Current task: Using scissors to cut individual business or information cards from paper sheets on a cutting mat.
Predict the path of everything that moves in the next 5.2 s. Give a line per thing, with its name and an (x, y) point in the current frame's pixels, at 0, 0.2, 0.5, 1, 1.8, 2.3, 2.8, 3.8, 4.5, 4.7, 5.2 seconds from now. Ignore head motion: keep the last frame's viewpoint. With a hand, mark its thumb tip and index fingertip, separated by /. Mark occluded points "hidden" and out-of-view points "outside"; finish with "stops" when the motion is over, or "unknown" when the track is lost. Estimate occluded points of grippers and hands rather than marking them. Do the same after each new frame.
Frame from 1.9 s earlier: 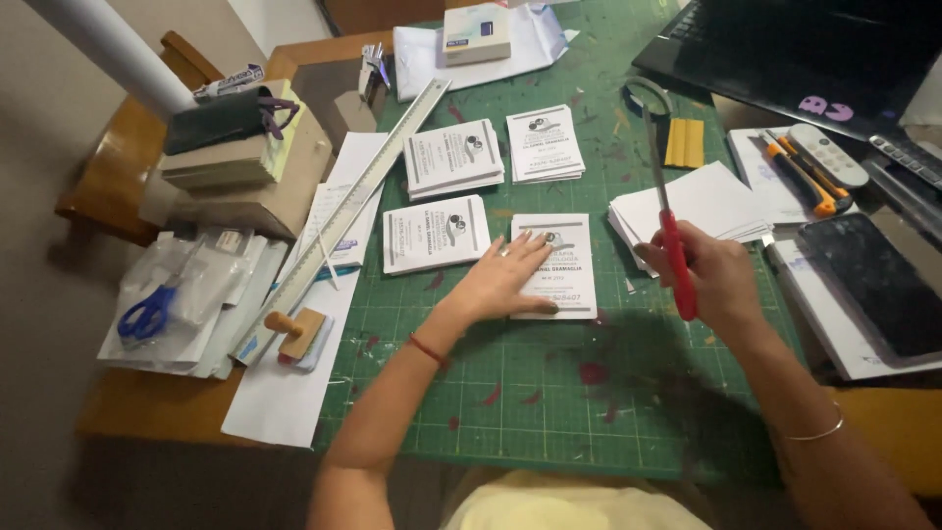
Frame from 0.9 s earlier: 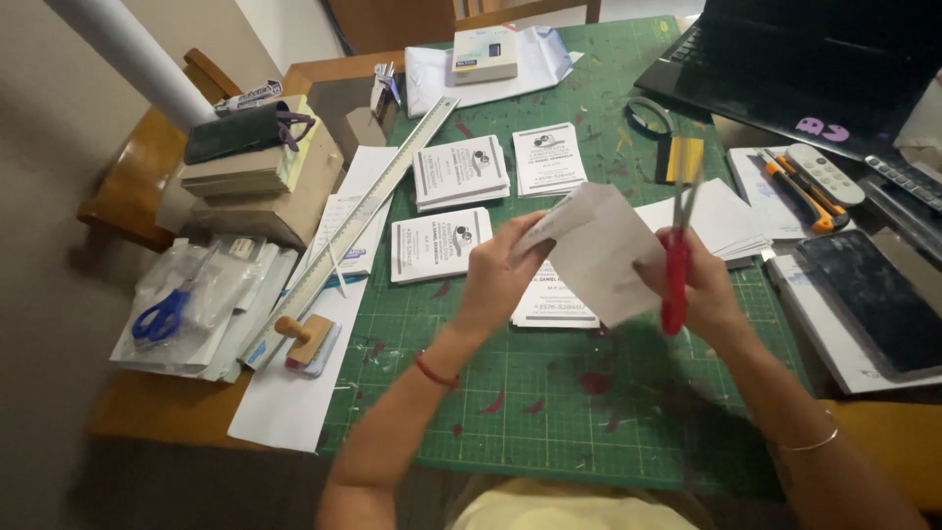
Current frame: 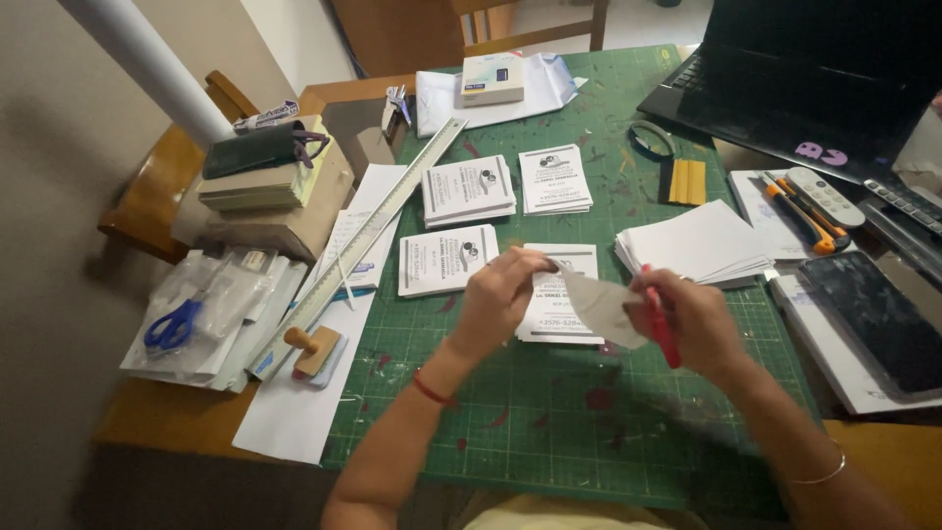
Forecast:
red-handled scissors: (651, 291) (692, 262) (691, 252) (630, 316) (619, 312) stops
folded printed paper sheet: (574, 290) (566, 288) (538, 257) (521, 234) (565, 260) (570, 266) (569, 268) (564, 270) (573, 277) stops
left hand: (536, 274)/(549, 275) (522, 271)/(544, 263) (499, 262)/(525, 235) (481, 253)/(488, 207) (506, 283)/(531, 233) (510, 286)/(538, 238) (508, 287)/(535, 240) (505, 291)/(530, 230) (519, 299)/(543, 238) (523, 294)/(537, 230) (530, 275)/(540, 279)
right hand: (629, 317)/(628, 292) (657, 286)/(661, 263) (652, 277)/(671, 252) (625, 339)/(622, 328) (618, 344)/(617, 335) (617, 348)/(619, 339) (615, 345)/(621, 341) (622, 342)/(623, 342) stops

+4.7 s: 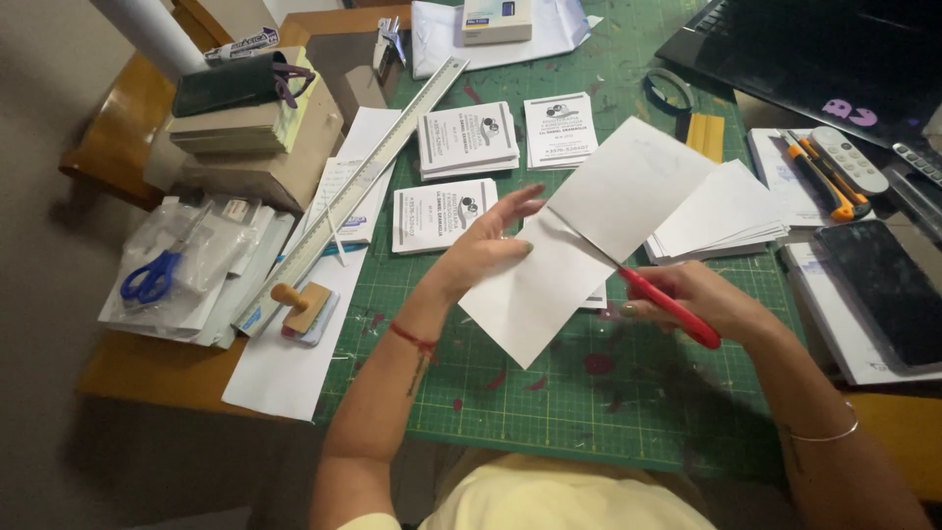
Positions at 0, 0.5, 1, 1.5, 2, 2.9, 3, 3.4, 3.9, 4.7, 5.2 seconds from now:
red-handled scissors: (627, 274) (627, 276) (629, 277) (624, 282) (620, 279) (649, 252) (661, 245) (676, 234) (822, 190) (867, 191) (894, 188)
folded printed paper sheet: (581, 238) (577, 241) (565, 255) (560, 290) (555, 289) (531, 253) (543, 246) (581, 243) (612, 173) (712, 201) (707, 192)
left hand: (527, 255)/(545, 187) (534, 235)/(545, 240) (532, 234)/(541, 240) (548, 250)/(553, 260) (547, 248)/(554, 260) (509, 207)/(519, 207) (517, 198)/(523, 206) (574, 196)/(564, 208) (600, 112)/(593, 133) (701, 159)/(705, 150) (730, 450)/(823, 408)
right hand: (631, 305)/(631, 309) (632, 305)/(633, 311) (633, 310)/(632, 314) (622, 309)/(618, 313) (620, 308)/(624, 315) (643, 288)/(643, 289) (650, 279)/(650, 280) (662, 269)/(664, 272) (769, 232)/(759, 224) (807, 207)/(801, 211) (837, 195)/(820, 199)

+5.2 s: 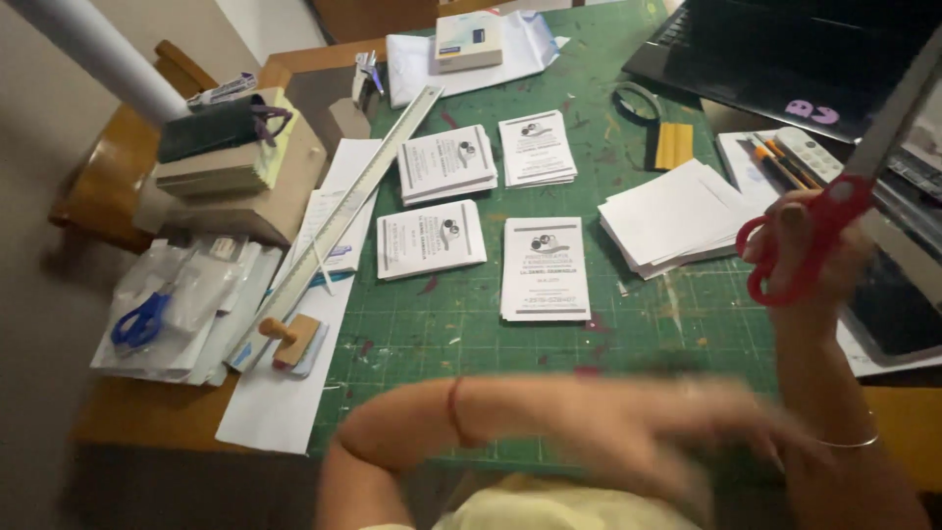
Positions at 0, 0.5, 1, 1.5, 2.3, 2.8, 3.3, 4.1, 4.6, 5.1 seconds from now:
red-handled scissors: (846, 194) (758, 208) (704, 224) (687, 224) (690, 232) (675, 236) (659, 263) (745, 217) (754, 210) (747, 208)
folded printed paper sheet: (545, 268) (545, 268) (545, 268) (538, 265) (560, 245) (564, 255) (540, 297) stops
left hand: (705, 468)/(791, 420) (637, 490)/(718, 442) (547, 305)/(549, 240) (547, 289)/(551, 239) (537, 241)/(530, 218) (532, 244)/(524, 218) (481, 226)/(523, 203) (514, 274)/(533, 248) (516, 275)/(544, 262) (508, 278)/(542, 268)
right hand: (793, 204)/(780, 208) (717, 228)/(712, 226) (670, 244)/(668, 240) (655, 252)/(657, 246) (633, 256)/(651, 224) (631, 269)/(636, 235) (624, 291)/(615, 255) (678, 256)/(693, 223) (684, 248)/(702, 210) (683, 240)/(700, 212)

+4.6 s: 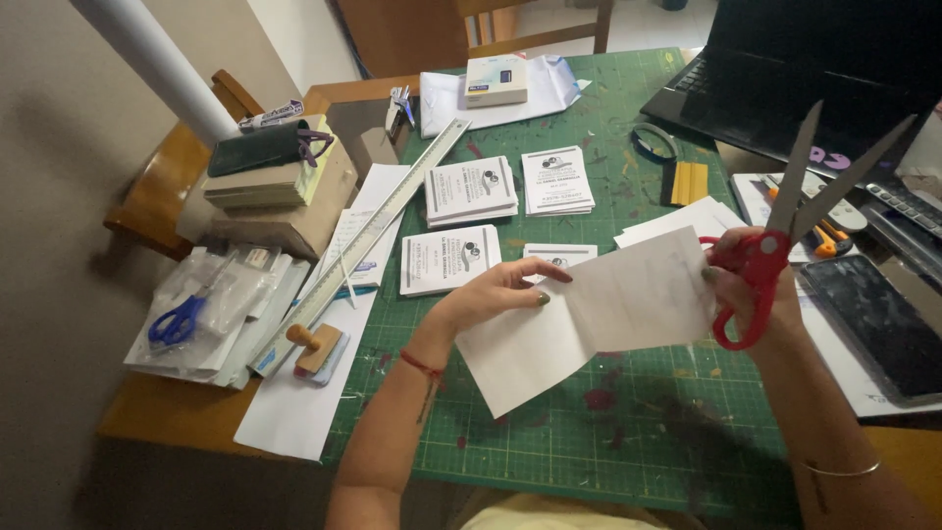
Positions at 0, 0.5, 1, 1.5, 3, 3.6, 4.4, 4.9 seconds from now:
red-handled scissors: (774, 243) (767, 240) (649, 315) (632, 318) stops
folded printed paper sheet: (580, 312) (575, 314) (526, 234) (561, 265) (572, 274) (576, 283) (574, 299) (571, 300)
left hand: (542, 294)/(568, 283) (534, 296)/(567, 289) (486, 237)/(496, 205) (515, 261)/(534, 232) (521, 272)/(544, 233) (531, 286)/(553, 238) (531, 292)/(554, 239) (536, 293)/(563, 238)
right hand: (706, 277)/(723, 241) (705, 269)/(721, 242) (647, 340)/(636, 331) (634, 355)/(630, 343) (631, 345)/(630, 343) stops

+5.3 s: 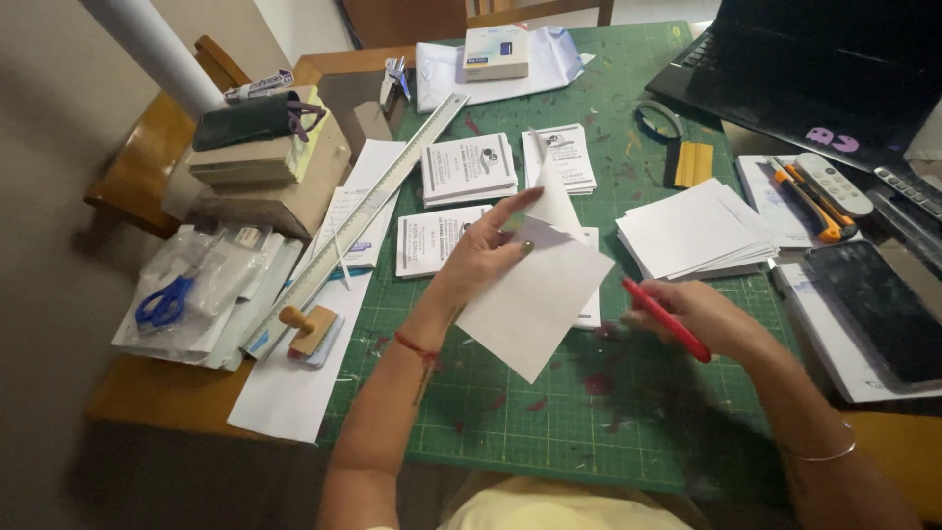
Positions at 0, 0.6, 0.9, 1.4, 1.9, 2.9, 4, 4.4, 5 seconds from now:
red-handled scissors: (633, 289) (745, 224) (749, 226) (676, 253) (721, 238) (935, 218) (858, 222) (826, 224) (723, 232)
folded printed paper sheet: (542, 287) (560, 338) (567, 279) (599, 290) (634, 253) (708, 213) (703, 227) stops
left hand: (526, 264)/(543, 199) (560, 291)/(598, 256) (535, 251)/(556, 219) (564, 257)/(572, 218) (568, 253)/(555, 207) (654, 198)/(655, 191) outside/(826, 500) (637, 386)/(674, 325) (572, 326)/(571, 262)
right hand: (639, 319)/(634, 316) (685, 256)/(697, 266) (682, 270)/(686, 261) (638, 284)/(631, 273) (664, 259)/(663, 257) (857, 209)/(862, 205) (782, 222)/(782, 214) (754, 229)/(762, 216) (665, 252)/(663, 241)

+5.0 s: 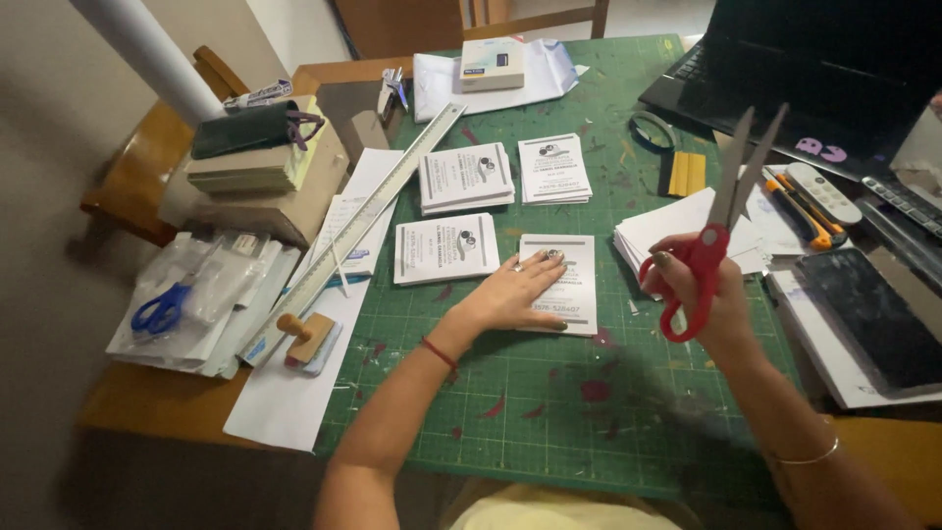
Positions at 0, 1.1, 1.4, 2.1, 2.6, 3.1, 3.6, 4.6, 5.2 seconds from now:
red-handled scissors: (714, 238) (668, 240) (620, 278) (684, 262) (713, 248) (728, 244) (732, 228) (607, 303) (606, 304)
folded printed paper sheet: (558, 283) (580, 237) (569, 250) (576, 275) (582, 273) (584, 289) (569, 278) (557, 246) (557, 251)
left hand: (567, 331)/(566, 268) (550, 242)/(535, 207) (533, 253)/(552, 229) (515, 254)/(528, 252) (534, 261)/(543, 231) (519, 263)/(542, 245) (512, 272)/(551, 258) (522, 261)/(523, 206) (524, 265)/(527, 211)
right hand: (658, 258)/(655, 247) (626, 259)/(638, 237) (601, 298)/(610, 273) (679, 237)/(658, 251) (661, 266)/(669, 231) (674, 265)/(679, 230) (677, 251)/(689, 222) (601, 343)/(611, 331) (595, 343)/(604, 331)

